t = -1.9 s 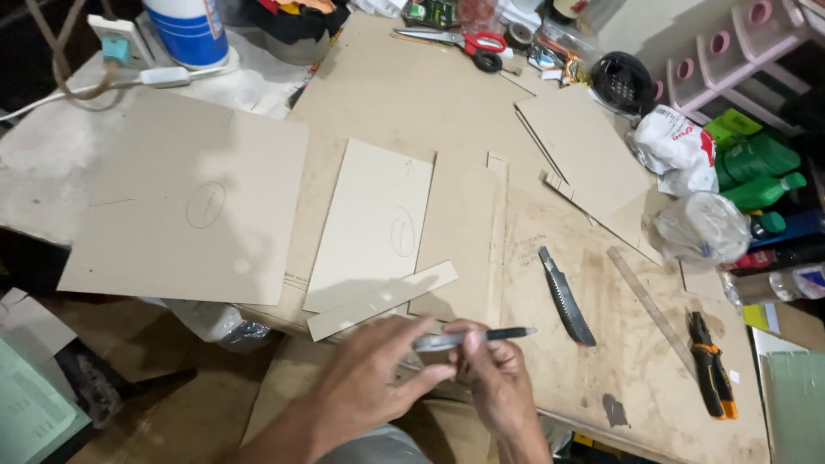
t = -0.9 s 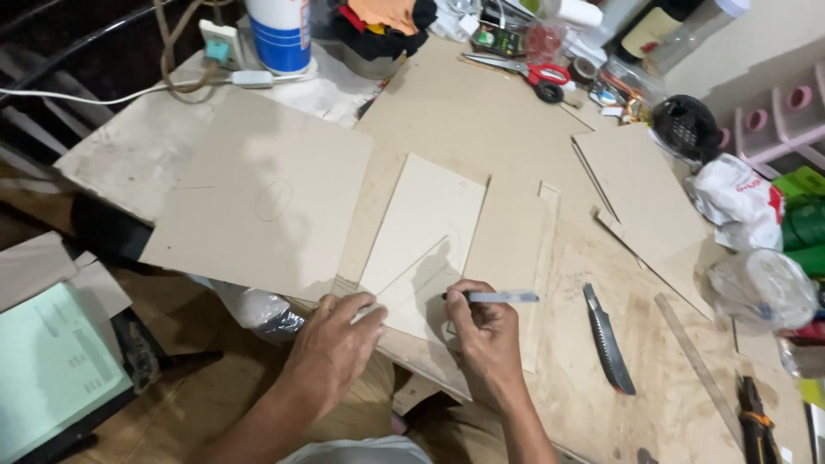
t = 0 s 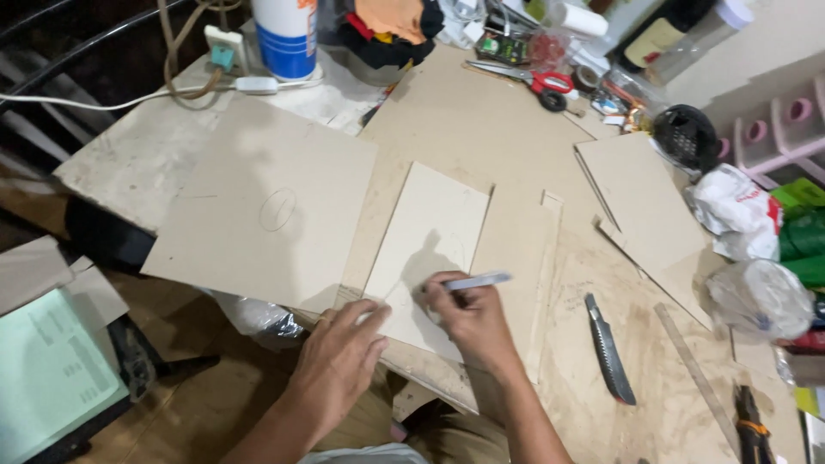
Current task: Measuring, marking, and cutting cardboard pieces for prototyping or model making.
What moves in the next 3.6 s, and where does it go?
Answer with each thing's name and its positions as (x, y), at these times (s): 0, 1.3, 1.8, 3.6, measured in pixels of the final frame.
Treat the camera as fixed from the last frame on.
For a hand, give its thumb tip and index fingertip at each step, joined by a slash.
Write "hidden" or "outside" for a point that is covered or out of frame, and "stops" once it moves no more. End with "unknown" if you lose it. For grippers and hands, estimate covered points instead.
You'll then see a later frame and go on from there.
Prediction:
silver and black pen: (467, 282) (506, 322) (465, 269) (517, 270)
large cardboard sheet with circled mark: (268, 204) (268, 204) (268, 204) (472, 278)
pale cardboard sheet with circled mark: (428, 245) (462, 264) (377, 257) (495, 300)
pale cardboard spine strip: (402, 294) (418, 223) (278, 191) hidden
left hand: (383, 343)/(385, 307) (426, 271)/(413, 284) (268, 247)/(282, 243) (475, 338)/(462, 327)
right hand: (436, 284)/(427, 294) (510, 341)/(510, 319) (440, 297)/(440, 282) outside/(520, 389)

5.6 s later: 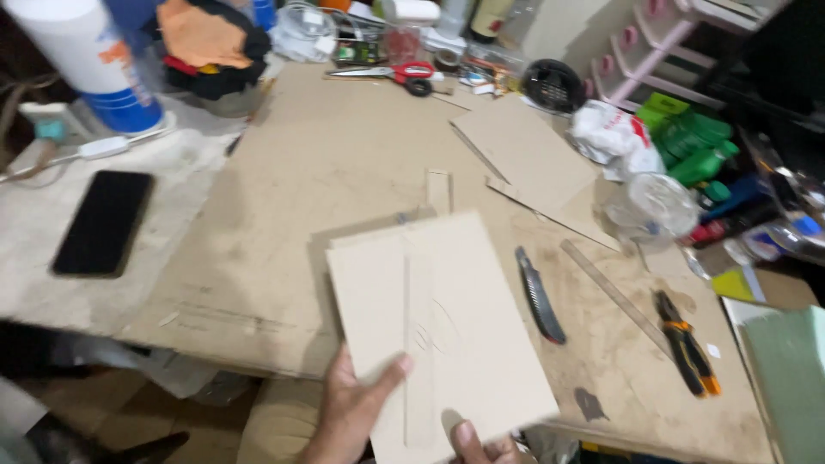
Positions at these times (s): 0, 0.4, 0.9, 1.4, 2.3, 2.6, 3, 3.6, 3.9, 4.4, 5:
large cardboard sheet with circled mark: (436, 333) (224, 299) (204, 425) outside (136, 350) stops
pale cardboard sheet with circled mark: (441, 342) (233, 305) (215, 424) outside (136, 350) stops
pale cardboard spine strip: (419, 348) (218, 320) (242, 454) outside hidden hidden hidden hidden hidden hidden hidden
thin cardboard offcut strips: (552, 213) (552, 213) (552, 213) (552, 213) (552, 213) (552, 213) (544, 205) (618, 223) (638, 279) stops
left hand: (406, 360)/(385, 340) (200, 343)/(193, 325) outside/(217, 451) outside (110, 385)/(103, 383) (39, 400)/outside (259, 325)/(262, 310) (337, 287)/(339, 276) (331, 293)/(333, 280) (325, 314)/(324, 297) (452, 309)/(450, 277)

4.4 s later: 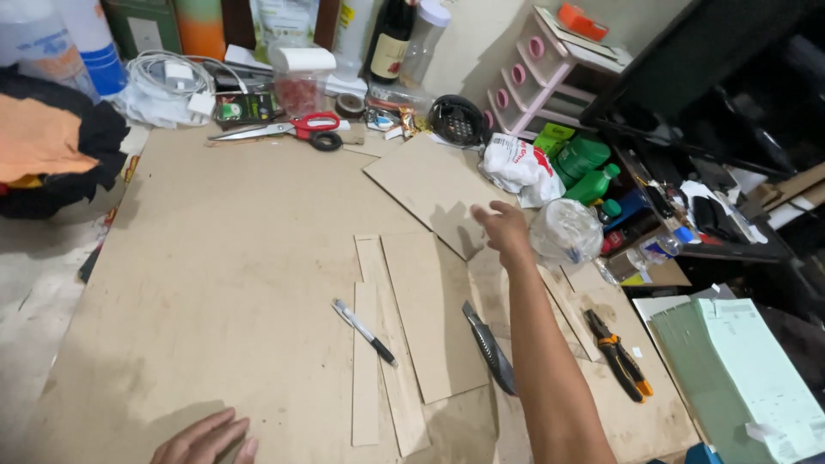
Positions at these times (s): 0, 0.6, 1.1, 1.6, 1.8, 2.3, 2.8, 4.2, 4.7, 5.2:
narrow rectangular cardboard panel: (432, 316) (432, 316) (431, 338) (417, 212) (291, 198) outside outside (218, 457) stops
short cardboard strip: (366, 366) (366, 366) (366, 366) (366, 366) (366, 366) (366, 366) (368, 394) outside hidden hidden
plain cardboard sheet: (436, 193) (433, 199) (511, 209) (570, 323) (477, 355) (503, 295) outside outside outside (484, 388)
plain cardboard sheet: (433, 196) (431, 202) (511, 209) (570, 324) (478, 357) (504, 295) outside outside outside (484, 386)
left hand: (254, 449)/(248, 423) (405, 404)/(394, 362) (411, 320)/(387, 250) (395, 132)/(382, 129) (105, 16)/(116, 94) (134, 407)/(28, 363) (229, 413)/(203, 364) outside outside unknown
right hand: (474, 208)/(488, 206) (455, 214)/(489, 191) (574, 205)/(576, 206) (645, 366)/(626, 359) (544, 374)/(529, 360) (563, 317)/(560, 312) (362, 456)/(383, 409) unknown

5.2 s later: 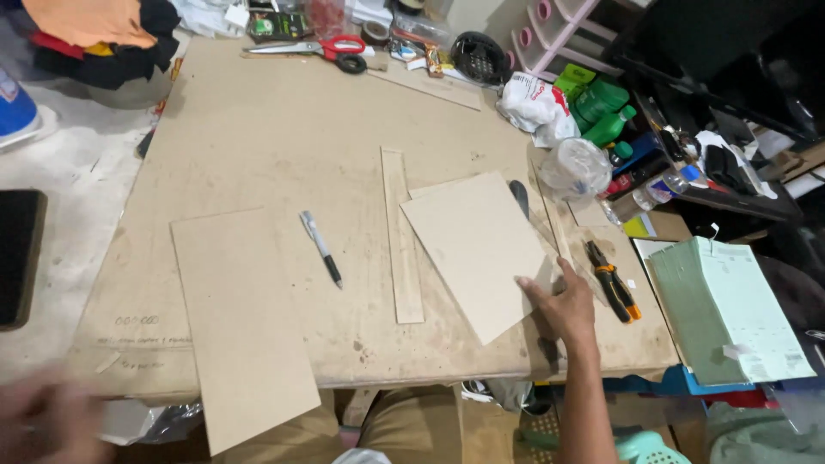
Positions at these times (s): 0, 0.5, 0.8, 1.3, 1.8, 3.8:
plain cardboard sheet: (483, 255) (476, 275) (481, 275) (608, 265) (556, 302) (541, 279)
plain cardboard sheet: (483, 249) (457, 275) (462, 279) (600, 257) (552, 299) (536, 285)
right hand: (523, 279)/(563, 257) (492, 310)/(482, 318) (501, 327)/(499, 311) (595, 334)/(586, 358) (570, 353)/(578, 328) (588, 288)/(602, 299)

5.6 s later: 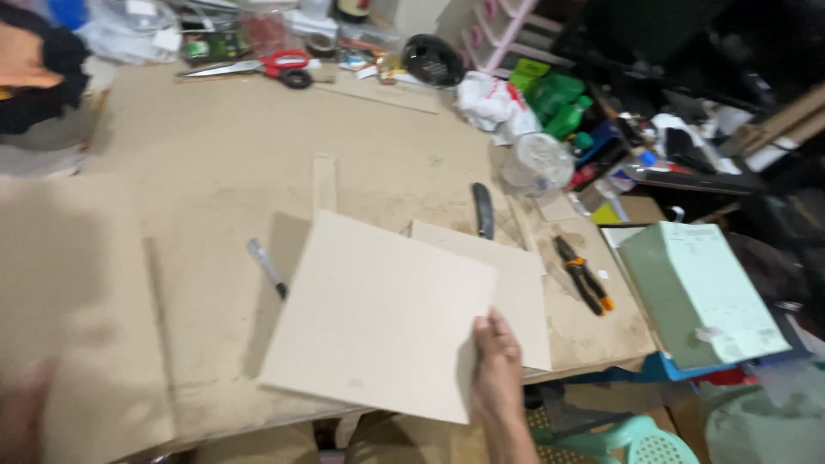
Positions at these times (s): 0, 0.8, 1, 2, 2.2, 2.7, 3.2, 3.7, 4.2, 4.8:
narrow rectangular cardboard panel: hidden (154, 336) (157, 315) (99, 370) (104, 368) (130, 351) (133, 309) (156, 244) (92, 338) (99, 398)
long cardboard strip: (324, 184) (324, 184) (324, 184) (324, 184) (324, 184) (324, 184) (324, 184) (324, 184) (324, 184) (308, 245)
plain cardboard sheet: (383, 316) (338, 315) (333, 295) (297, 362) (290, 355) (254, 398) (478, 252) (236, 363) (149, 404) (251, 375)
right hand: (475, 320)/(477, 304) (413, 291)/(410, 263) (401, 277)/(401, 251) (354, 359)/(347, 323) (358, 361)/(363, 312) (198, 382)/(184, 333) (537, 214)/(534, 229) (285, 281)/(273, 251) (211, 376)/(168, 348) (283, 300)/(275, 250)

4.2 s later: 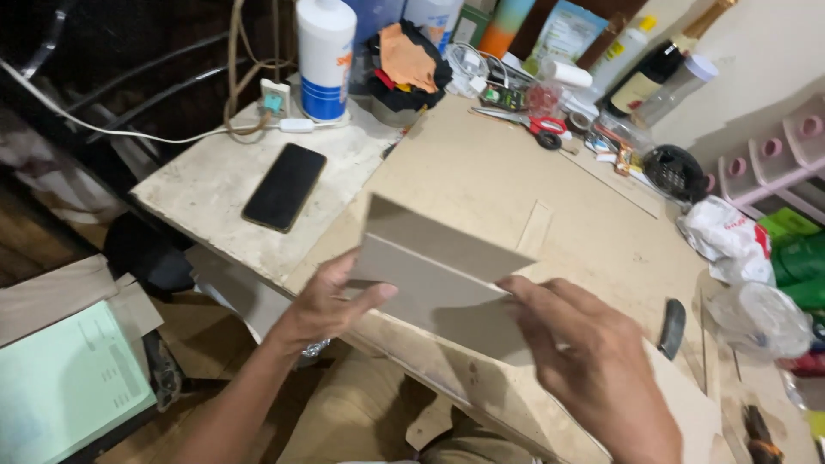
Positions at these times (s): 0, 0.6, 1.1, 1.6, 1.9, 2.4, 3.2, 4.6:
silver and black pen: (482, 277) (482, 277) (547, 259) (561, 259) (561, 259) (561, 259) (561, 259) hidden
narrow rectangular cardboard panel: (438, 251) (359, 290) (417, 265) (463, 264) (464, 273) (469, 273) (538, 347) (470, 227)
long cardboard strip: (535, 229) (537, 268) (562, 258) (573, 252) stops
plain cardboard sheet: (445, 309) (441, 339) (463, 327) (504, 327) (478, 335) (475, 333) (538, 360) (471, 297)
left hand: (392, 288)/(399, 251) (363, 305)/(365, 306) (392, 300)/(390, 281) (419, 310)/(409, 275) (415, 319)/(414, 287) (415, 318)/(408, 295) (492, 338)/(466, 273) (414, 286)/(395, 236)
right hand: (515, 315)/(503, 282) (502, 299)/(505, 260) (541, 287)/(532, 258) (684, 343)/(653, 300) (491, 326)/(513, 332) (498, 317)/(506, 325) (599, 360)/(588, 363) (501, 257)/(508, 223)

